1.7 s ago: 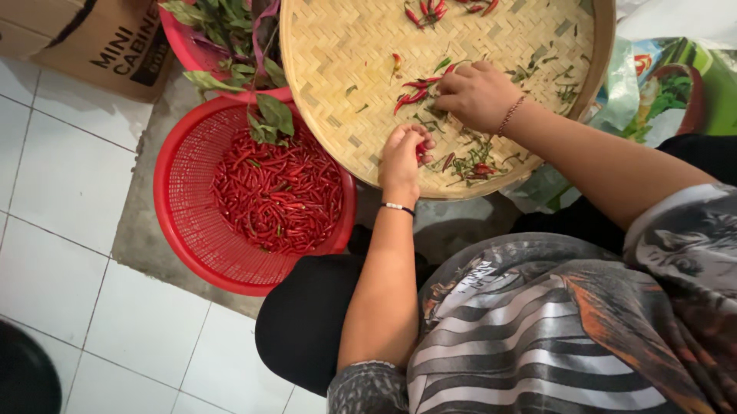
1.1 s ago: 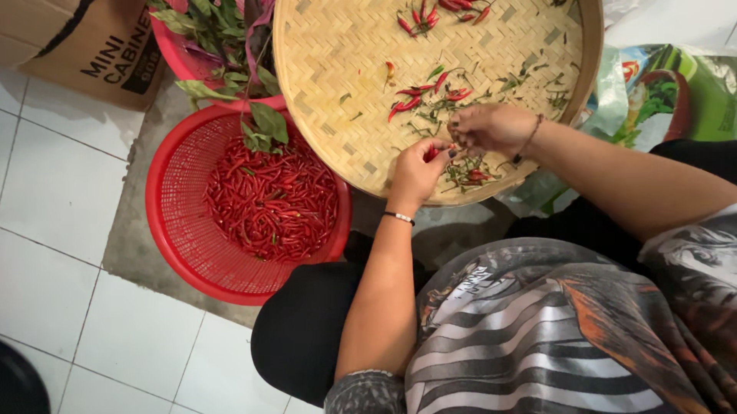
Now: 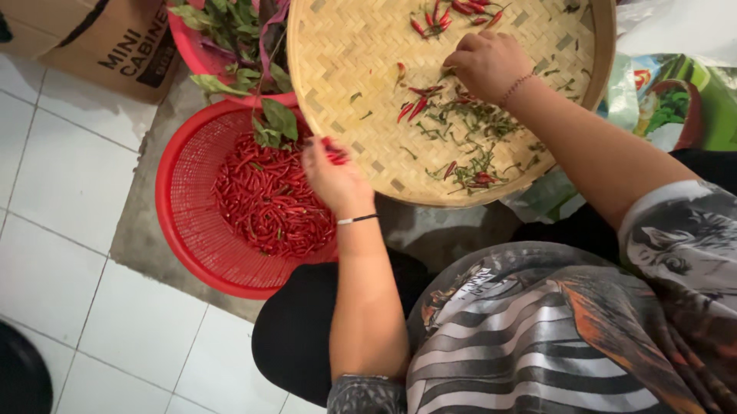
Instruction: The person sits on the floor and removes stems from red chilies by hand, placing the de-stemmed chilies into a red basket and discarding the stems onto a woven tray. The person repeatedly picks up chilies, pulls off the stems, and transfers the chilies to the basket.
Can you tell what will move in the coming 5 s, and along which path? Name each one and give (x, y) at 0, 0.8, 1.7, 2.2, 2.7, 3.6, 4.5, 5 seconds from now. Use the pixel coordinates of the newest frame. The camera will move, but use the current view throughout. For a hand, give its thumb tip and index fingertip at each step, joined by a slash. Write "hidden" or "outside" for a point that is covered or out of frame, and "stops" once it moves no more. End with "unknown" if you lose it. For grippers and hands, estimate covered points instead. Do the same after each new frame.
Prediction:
small yellow-orange chili: (401, 72) (401, 72) (401, 72) (401, 72) (401, 72) (401, 72) (413, 78) (414, 113)
red chili: (419, 107) (419, 107) (434, 105) (403, 116) (410, 135) hidden hidden hidden
red chili: hidden hidden (397, 112) (397, 112) (397, 112) (389, 129) (382, 151) (402, 153)
left hand: (311, 136)/(317, 140) (391, 130)/(368, 107) (395, 129)/(392, 120) (335, 126)/(315, 120) (399, 128)/(409, 132) (395, 122)/(399, 121) (385, 126)/(389, 123) (407, 119)/(413, 116)
right hand: (454, 68)/(449, 67) (436, 92)/(434, 87) (461, 106)/(458, 99) (425, 120)/(423, 112) (431, 136)/(423, 134) (410, 127)/(413, 121) (427, 81)/(414, 65) (418, 116)/(411, 110)

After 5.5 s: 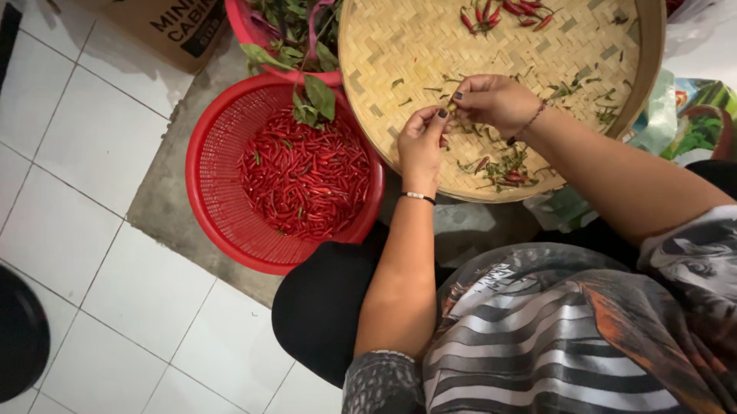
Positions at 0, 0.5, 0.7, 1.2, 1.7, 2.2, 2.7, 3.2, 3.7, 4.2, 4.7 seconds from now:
small yellow-orange chili: (449, 110) (436, 118) (432, 121) hidden hidden hidden hidden (286, 204) stops
red chili: hidden (466, 91) (466, 91) (466, 91) (466, 91) (466, 91) (465, 110) hidden hidden hidden hidden
left hand: (442, 113)/(443, 110) (446, 119)/(447, 112) (420, 121)/(422, 117) (430, 120)/(434, 116) (468, 131)/(469, 125) (379, 117)/(373, 109) (452, 112)/(447, 102) (442, 116)/(442, 111) (454, 127)/(455, 120) (459, 125)/(460, 122) (485, 150)/(483, 145)
right hand: (457, 97)/(455, 103) (495, 90)/(492, 94) (509, 98)/(501, 92) (481, 82)/(484, 75) (473, 118)/(472, 118) (487, 104)/(477, 103) (472, 112)/(472, 111) (513, 89)/(510, 87) (493, 105)/(486, 95) (473, 118)/(468, 116) (496, 144)/(502, 143)

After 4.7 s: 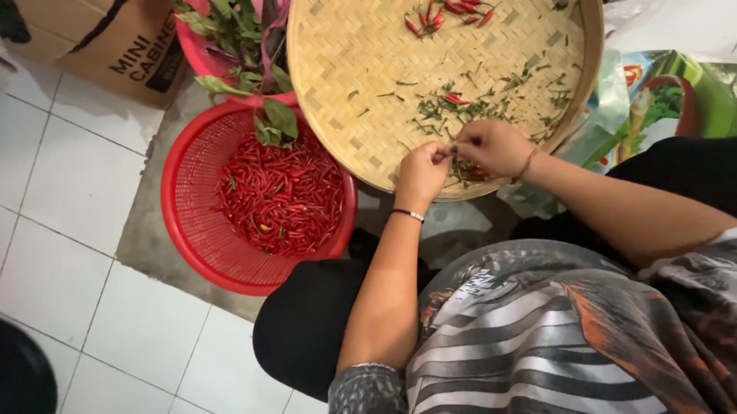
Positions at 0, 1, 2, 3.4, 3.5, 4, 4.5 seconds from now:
left hand: (450, 156)/(448, 151) (432, 142)/(435, 134) (431, 119)/(431, 113) (388, 125)/(367, 106) (384, 126)/(369, 109) (399, 123)/(395, 112) (421, 136)/(424, 127)
right hand: (459, 149)/(465, 147) (443, 149)/(443, 142) (450, 114)/(450, 112) (490, 60)/(490, 61) (508, 35)/(503, 27) (473, 48)/(479, 41) (428, 124)/(428, 119)

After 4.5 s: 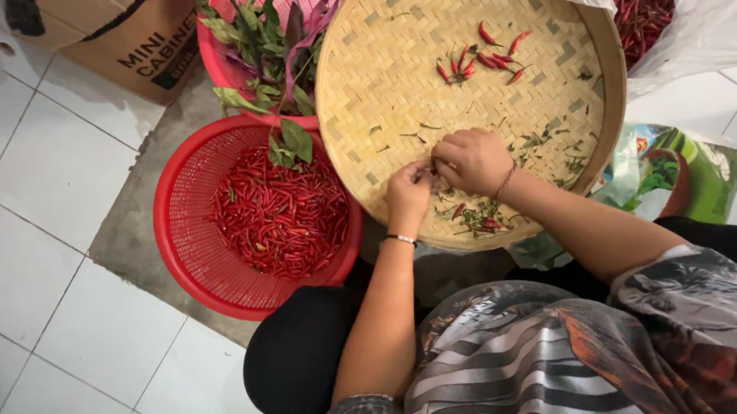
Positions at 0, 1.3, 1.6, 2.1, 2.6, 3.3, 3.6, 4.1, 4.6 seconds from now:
red chili: (442, 72) (442, 72) (442, 72) (442, 72) (438, 65) (327, 162) hidden hidden hidden
left hand: (431, 171)/(434, 163) (442, 168)/(444, 159) (442, 170)/(445, 162) (470, 215)/(479, 212) (296, 180)/(253, 204) (342, 157)/(326, 150) (351, 157)/(311, 146) (429, 161)/(434, 157) (423, 158)/(423, 149)
right hand: (442, 162)/(442, 157) (451, 160)/(448, 157) (453, 157)/(451, 160) (472, 172)/(472, 173) (441, 64)/(448, 60) (446, 129)/(445, 136) (454, 63)/(464, 62) (433, 151)/(436, 147) (471, 80)/(474, 84)

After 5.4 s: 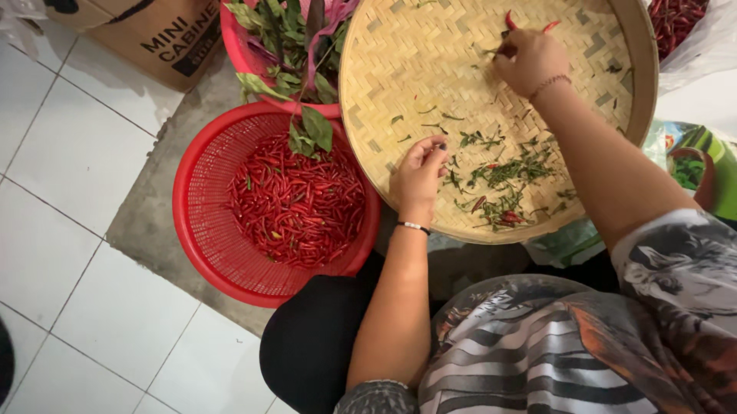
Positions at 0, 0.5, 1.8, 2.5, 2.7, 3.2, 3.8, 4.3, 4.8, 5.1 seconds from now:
long red chili: (550, 26) (550, 26) (550, 26) (550, 26) (550, 26) (550, 26) (522, 94) hidden hidden hidden
slender red chili: (527, 47) (527, 47) (527, 47) (527, 47) (527, 47) (527, 47) (527, 47) (527, 47) (501, 117) (453, 150)
left hand: (441, 149)/(442, 141) (462, 156)/(464, 149) (359, 145)/(311, 145) (434, 148)/(441, 148) (432, 145)/(438, 140) (443, 153)/(450, 155) (450, 155)/(451, 146) (392, 149)/(396, 152) (447, 152)/(420, 128) (460, 149)/(459, 141)
right hand: (498, 57)/(505, 50) (468, 130)/(464, 141) (522, 61)/(530, 63) (517, 88)/(519, 89) (541, 32)/(541, 32) (475, 181)/(468, 178) (528, 95)/(533, 97) (482, 171)/(475, 169) (511, 122)/(514, 126) (475, 150)/(479, 145)

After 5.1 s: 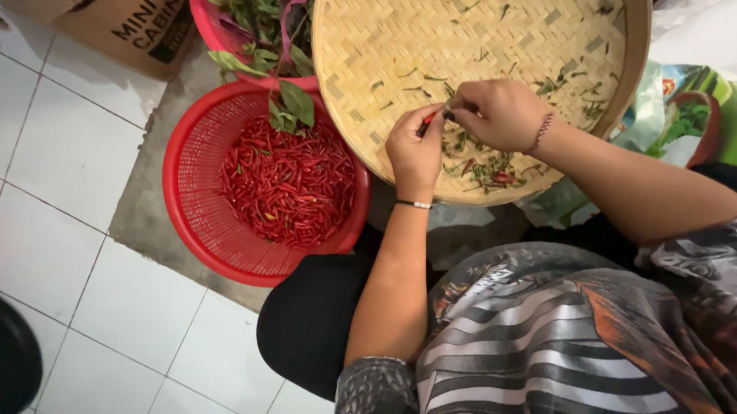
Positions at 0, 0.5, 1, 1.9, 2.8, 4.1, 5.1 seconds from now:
pale green plastic bag: (643, 109) (643, 109) (643, 109) (643, 109) (643, 109) outside (697, 55)
pile of green chili stems: (489, 159) (489, 159) (489, 159) (529, 96) (604, 89) (629, 24) outside
left hand: (440, 115)/(439, 107) (308, 124)/(264, 146) (343, 121)/(312, 137) (364, 106)/(316, 118) (459, 99)/(426, 66) (518, 145)/(534, 121) (523, 109)/(527, 103)
right hand: (456, 115)/(460, 109) (519, 74)/(521, 47) (519, 4)/outside (503, 154)/(494, 153) (538, 127)/(520, 115) (635, 122)/(631, 106) (689, 168)/(683, 162)

